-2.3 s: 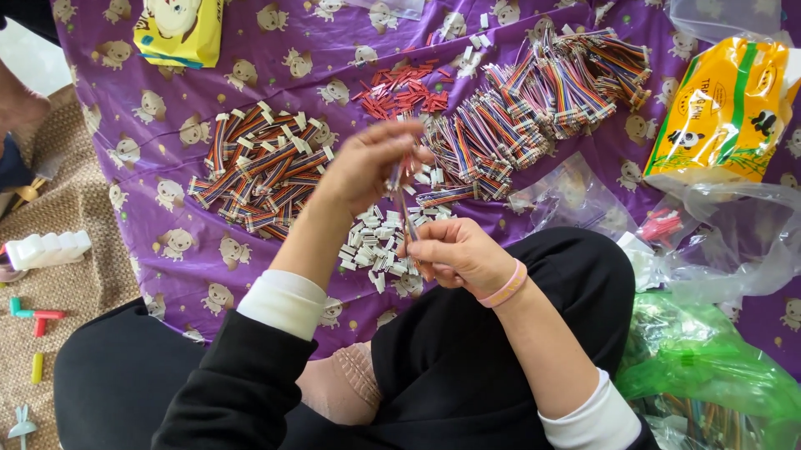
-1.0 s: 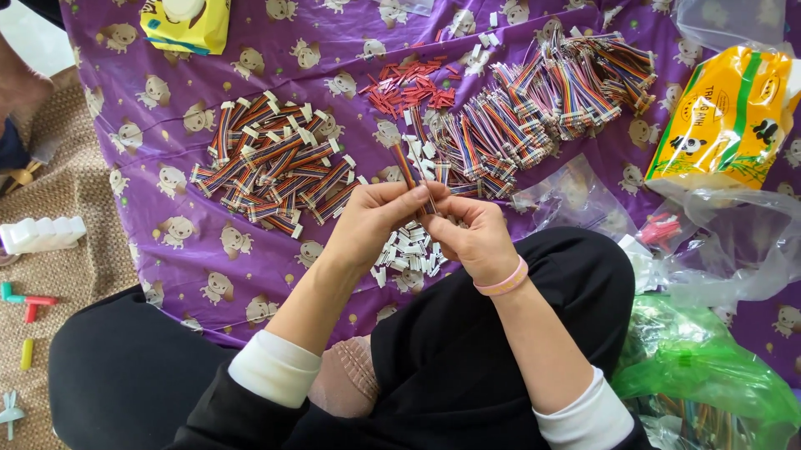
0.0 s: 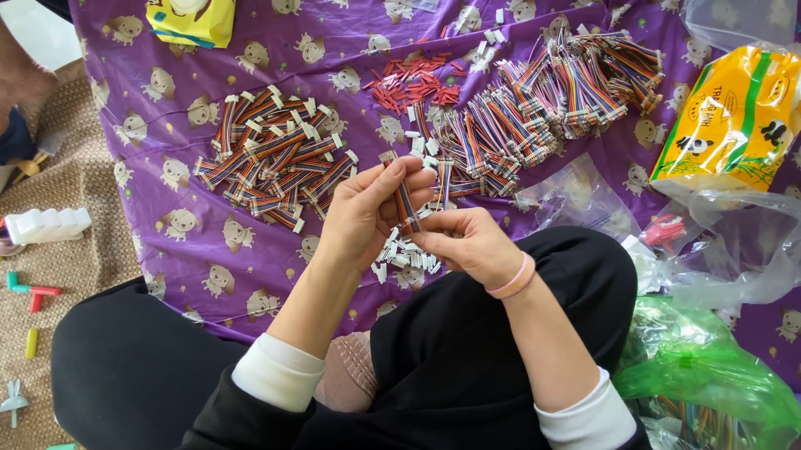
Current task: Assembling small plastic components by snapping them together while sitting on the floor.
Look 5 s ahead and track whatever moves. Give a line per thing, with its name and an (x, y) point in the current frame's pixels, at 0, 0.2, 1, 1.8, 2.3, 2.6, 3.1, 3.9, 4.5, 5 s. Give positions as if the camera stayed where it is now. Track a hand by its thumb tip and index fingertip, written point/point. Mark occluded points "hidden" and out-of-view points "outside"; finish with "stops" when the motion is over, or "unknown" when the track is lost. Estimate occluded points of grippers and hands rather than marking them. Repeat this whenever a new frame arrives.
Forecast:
multicolored ribbon cable: (402, 200) (423, 248) (418, 242) (412, 229) (413, 237) (413, 242) (421, 245) (407, 242) stops
white plastic connector housing: hidden hidden hidden (449, 206) (428, 209) (415, 218) (423, 223) (421, 227) stops
left hand: (395, 166)/(414, 162) (436, 218)/(448, 221) (439, 229)/(442, 238) (417, 216)/(427, 215) (412, 235)/(424, 234) (412, 237)/(423, 237) (423, 248)/(433, 251) (403, 246)/(410, 247) (400, 243)/(405, 252) (401, 251)/(405, 257)
right hand: (418, 241)/(415, 234) (452, 186)/(435, 196) (431, 206)/(430, 210) (448, 207)/(435, 186) (434, 216)/(429, 199) (426, 227)/(413, 211) (431, 212)/(425, 207) (433, 234)/(423, 218) (431, 236)/(421, 214) (427, 239)/(422, 220)

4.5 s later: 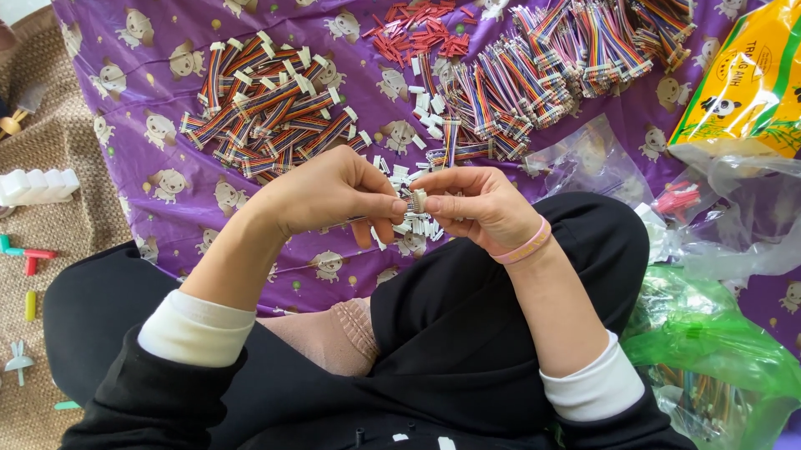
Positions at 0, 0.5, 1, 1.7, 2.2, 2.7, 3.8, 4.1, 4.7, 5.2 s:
multicolored ribbon cable: (404, 204) (406, 209) (402, 208) (401, 209) (401, 206) (400, 199) (396, 189) (402, 184) stops
white plastic connector housing: (419, 199) (420, 203) (418, 203) (414, 204) (414, 202) (414, 191) (417, 181) (420, 179) (418, 183) (414, 190)
left hand: (398, 213)/(403, 222) (399, 221)/(403, 228) (398, 219)/(398, 230) (396, 221)/(400, 229) (395, 220)/(398, 228) (406, 203)/(408, 209) (396, 174)/(403, 187) (389, 187)/(398, 198) (397, 184)/(403, 195) (397, 192)/(401, 206)
right hand: (431, 206)/(421, 182) (426, 209)/(422, 188) (425, 210)/(422, 192) (423, 209)/(417, 193) (420, 205)/(417, 190) (418, 196)/(417, 178) (421, 184)/(417, 167) (423, 182)/(421, 162) (420, 185)/(419, 170) (412, 195)/(412, 178)

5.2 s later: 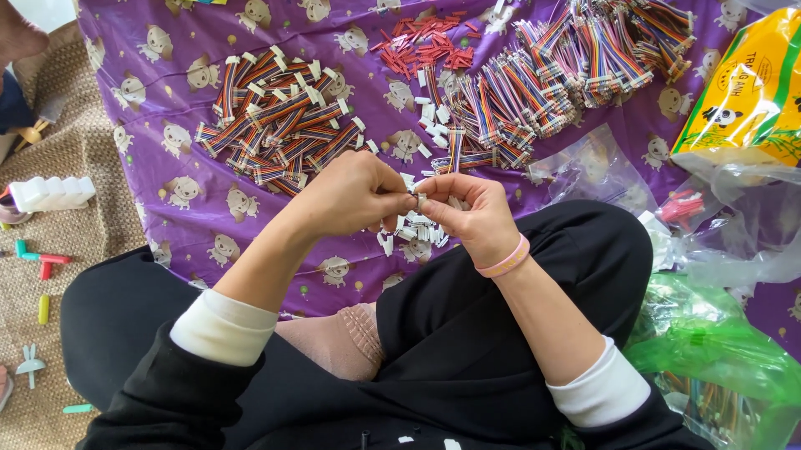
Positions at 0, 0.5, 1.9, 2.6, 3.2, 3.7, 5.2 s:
multicolored ribbon cable: (411, 200) (385, 217) (406, 200) (412, 189) hidden hidden hidden
multicolored ribbon cable: (456, 150) (456, 150) (456, 150) (456, 150) (450, 145) (446, 141) (401, 163)
left hand: (405, 203)/(408, 217) (397, 198)/(404, 207) (400, 205)/(398, 209) (413, 195)/(408, 199) (476, 156)/(488, 120) (442, 129)/(440, 116) (407, 151)/(423, 156)
right hand: (419, 206)/(419, 189) (425, 207)/(422, 191) (422, 202)/(422, 185) (426, 190)/(427, 175) (447, 162)/(434, 177) (438, 172)/(427, 188) (412, 209)/(410, 234)

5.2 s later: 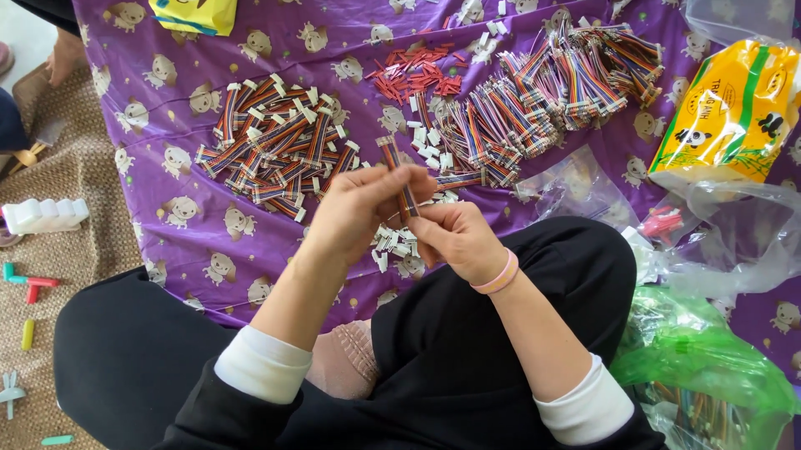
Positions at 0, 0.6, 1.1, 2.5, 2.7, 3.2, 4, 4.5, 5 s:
multicolored ribbon cable: (399, 179) (402, 246) (412, 222) (416, 242) (408, 233) (402, 230) (399, 230) (400, 224) (390, 228)
left hand: (405, 168)/(419, 172) (432, 217)/(439, 230) (419, 214)/(426, 215) (416, 248)/(425, 252) (401, 242)/(410, 246) (398, 235)/(405, 243) (392, 238)/(394, 246) (396, 230)/(399, 244) (395, 213)/(401, 230)
right hand: (410, 222)/(408, 245) (427, 193)/(420, 194) (430, 187)/(428, 192) (419, 232)/(409, 220) (434, 219)/(424, 208) (430, 223)/(420, 209) (421, 228)/(414, 209) (417, 224)/(414, 207) (420, 219)/(415, 205)

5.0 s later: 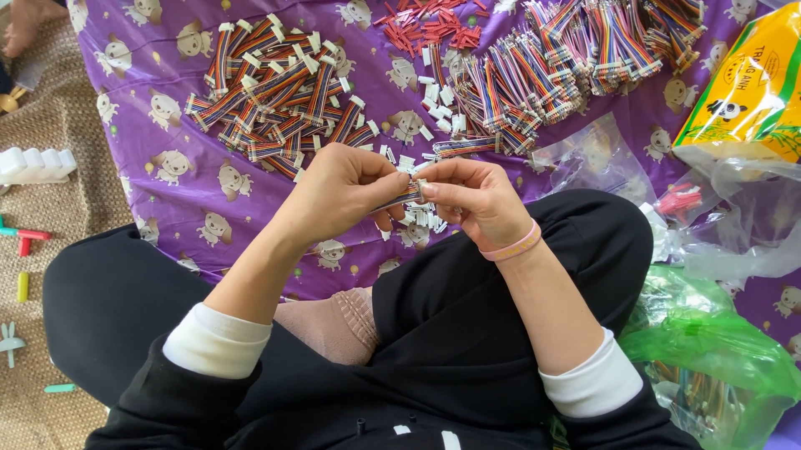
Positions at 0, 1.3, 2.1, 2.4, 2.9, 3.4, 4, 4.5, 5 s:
multicolored ribbon cable: (397, 199) (411, 189) (413, 174) (413, 175) hidden hidden hidden hidden hidden
white plastic connector housing: (422, 189) (425, 185) (428, 172) (428, 172) hidden hidden hidden hidden hidden
multicolored ribbon cable: hidden hidden hidden hidden hidden hidden hidden (480, 88) (434, 123)
left hand: (402, 182)/(407, 202) (405, 191)/(406, 209) (410, 181)/(407, 191) (407, 178)/(404, 190) (450, 120)/(471, 92) (471, 121)/(484, 116) (480, 133)/(458, 110) (467, 119)/(459, 112) (421, 166)/(418, 154)
right hand: (427, 190)/(422, 175) (422, 189)/(422, 174) (431, 173)/(426, 160) (430, 173)/(427, 158) (435, 160)/(424, 169) (445, 148)/(433, 158) (458, 135)/(444, 144) (468, 131)/(457, 130) (433, 168)/(422, 169)

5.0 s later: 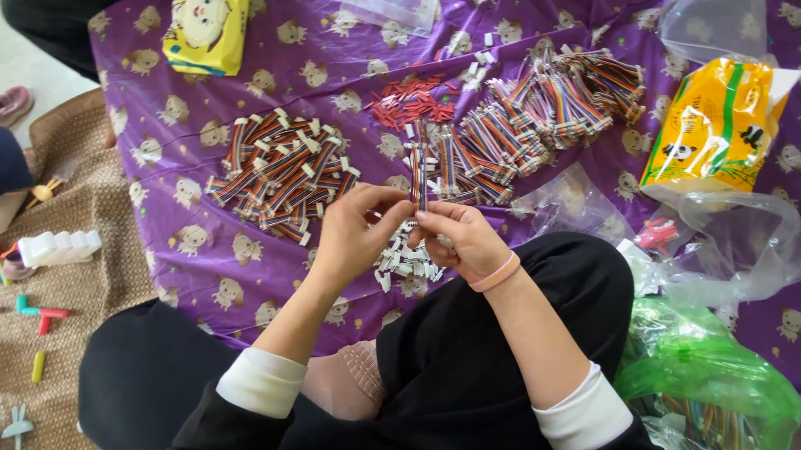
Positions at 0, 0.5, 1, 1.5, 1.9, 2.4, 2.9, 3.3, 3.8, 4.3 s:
multicolored ribbon cable: (419, 175) (387, 212) (397, 259) (399, 235) (397, 240) (400, 243) (400, 243) (394, 248) (392, 244) (390, 241)
white plastic connector housing: hidden hidden hidden hidden (407, 213) (407, 222) (403, 228) (403, 235) stops
left hand: (410, 210)/(408, 201) (390, 206)/(406, 208) (417, 228)/(433, 230) (406, 223)/(414, 220) (397, 237)/(408, 236) (397, 244)/(405, 244) (397, 245)/(405, 243) (388, 251)/(396, 252) (385, 247)/(391, 250) (385, 250)/(392, 257)
right hand: (422, 212)/(413, 213) (397, 255)/(388, 255) (417, 205)/(408, 213) (427, 193)/(419, 194) (416, 216)/(405, 200) (415, 228)/(402, 217) (415, 219)/(399, 213) (413, 239)/(402, 224) stops

